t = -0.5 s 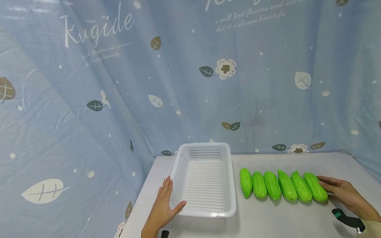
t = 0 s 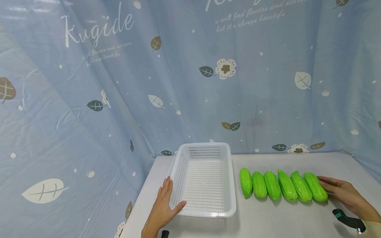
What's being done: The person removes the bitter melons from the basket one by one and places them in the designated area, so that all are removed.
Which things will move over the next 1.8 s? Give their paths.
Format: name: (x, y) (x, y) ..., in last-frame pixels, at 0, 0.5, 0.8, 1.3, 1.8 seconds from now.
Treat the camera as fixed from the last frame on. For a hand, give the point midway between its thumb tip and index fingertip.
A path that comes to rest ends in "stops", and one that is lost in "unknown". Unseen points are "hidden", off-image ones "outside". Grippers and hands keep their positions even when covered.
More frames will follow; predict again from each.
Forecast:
right hand: (320, 181) (326, 182) (330, 175) (327, 167) (320, 163)

